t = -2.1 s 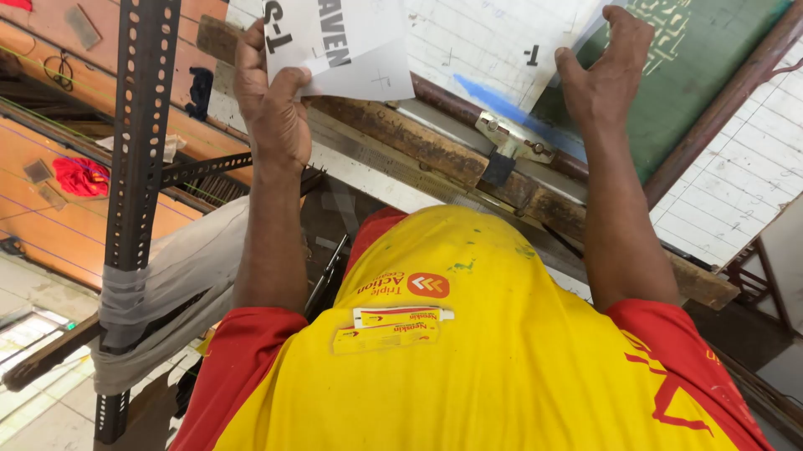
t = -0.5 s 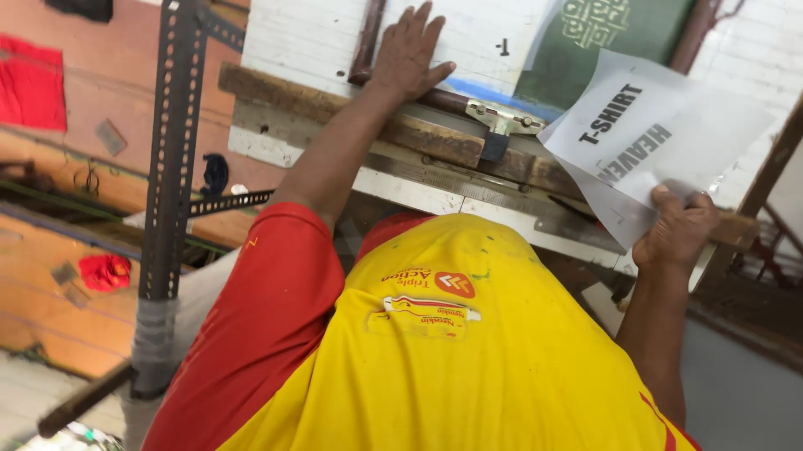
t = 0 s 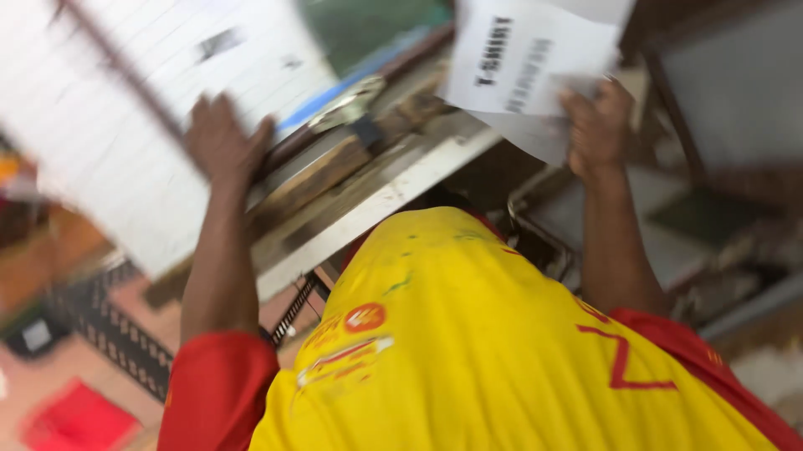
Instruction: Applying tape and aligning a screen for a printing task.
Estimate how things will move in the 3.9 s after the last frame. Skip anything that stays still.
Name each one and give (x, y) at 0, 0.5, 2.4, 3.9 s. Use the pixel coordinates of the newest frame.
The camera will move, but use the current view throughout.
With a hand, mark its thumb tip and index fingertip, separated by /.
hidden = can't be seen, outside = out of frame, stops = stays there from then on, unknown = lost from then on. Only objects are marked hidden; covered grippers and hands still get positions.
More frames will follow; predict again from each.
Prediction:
translucent sheets printed T-SHIRT and HEAVEN: (533, 69) (707, 232) hidden hidden
left hand: (272, 120)/(220, 96) (280, 140)/(237, 114) (240, 137)/(197, 115) (218, 122)/(175, 115)
right hand: (566, 93)/(572, 81) (750, 261)/(776, 257) (661, 154)/(667, 161) (263, 52)/(257, 9)

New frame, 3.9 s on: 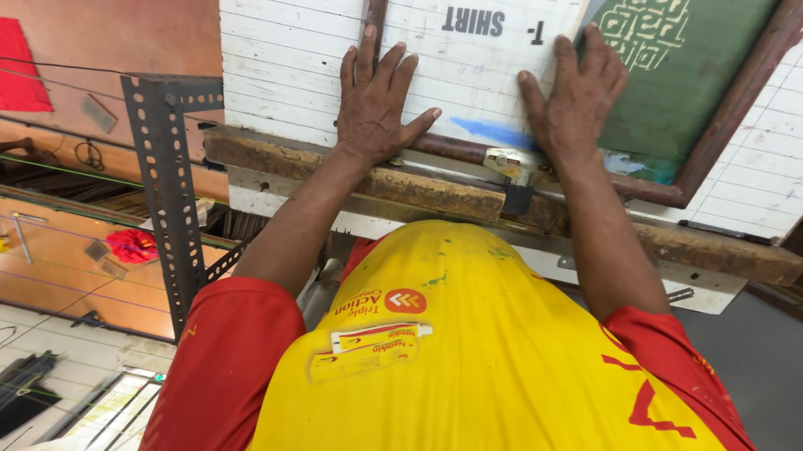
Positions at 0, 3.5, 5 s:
black pen: (725, 232) (707, 244) hidden
left hand: (436, 109)/(409, 60) (365, 133)/(343, 136) (366, 126)/(330, 106)
right hand: (526, 82)/(564, 48) (691, 255)/(707, 247) (556, 126)/(566, 107)

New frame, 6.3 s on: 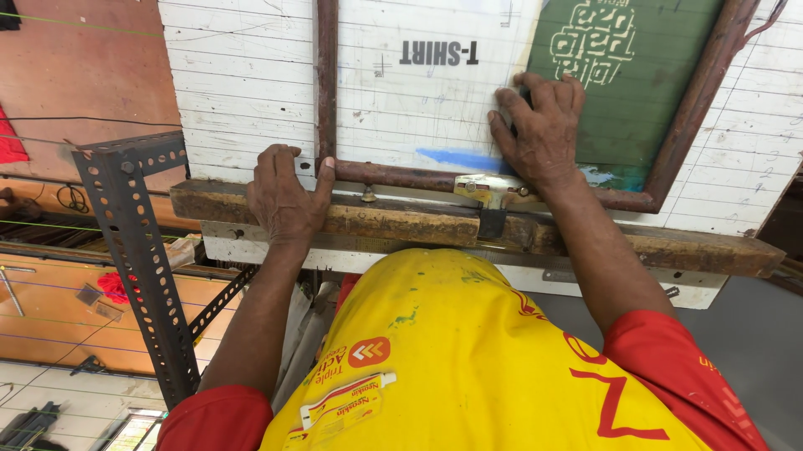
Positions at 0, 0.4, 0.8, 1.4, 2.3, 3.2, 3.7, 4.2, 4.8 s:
left hand: (331, 162)/(298, 154) (331, 163)/(298, 154) (329, 161)/(297, 154) (326, 163)/(295, 157) (412, 137)/(389, 92) (408, 132)/(383, 92) (408, 132)/(382, 89) (407, 132)/(381, 88) (406, 140)/(389, 99)
right hand: (492, 115)/(503, 100) (496, 111)/(504, 78) (496, 113)/(503, 82) (499, 111)/(502, 80) (497, 113)/(502, 83) (503, 115)/(503, 85) (504, 113)/(502, 84) (493, 109)/(497, 77) (515, 117)/(523, 85)

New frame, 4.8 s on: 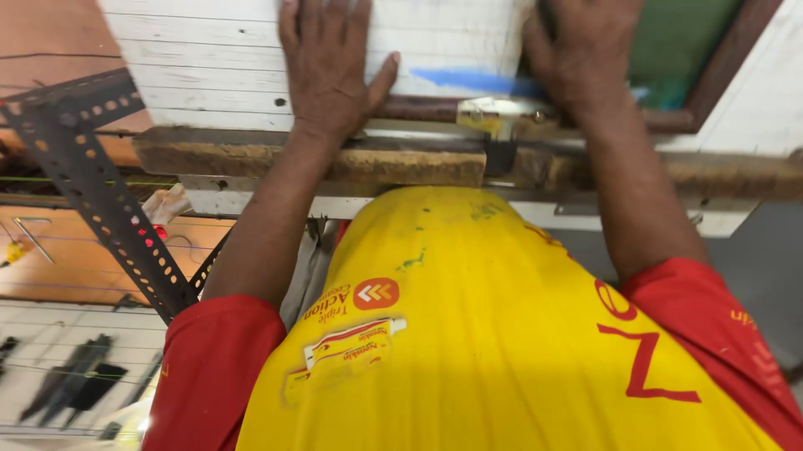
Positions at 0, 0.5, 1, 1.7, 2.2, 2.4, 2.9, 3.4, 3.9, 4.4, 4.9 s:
black pen: (547, 20) hidden hidden outside outside outside outside outside outside (546, 2) (548, 7)
left hand: (389, 62)/(362, 6) (378, 67)/(362, 9) (385, 63)/(361, 8) (408, 74)/(376, 21) (427, 81)/(390, 21) (428, 78)/(393, 12) (433, 80)/(405, 19) (430, 79)/(401, 19) (426, 74)/(391, 19) (435, 80)/(404, 23) (416, 83)/(388, 33)
right hand: (527, 22)/outside (582, 137)/(609, 116) (571, 85)/(594, 55) (506, 21)/outside (508, 19)/outside (506, 18)/outside (509, 26)/outside (510, 25)/outside (501, 26)/outside (507, 28)/outside (509, 45)/(516, 13)

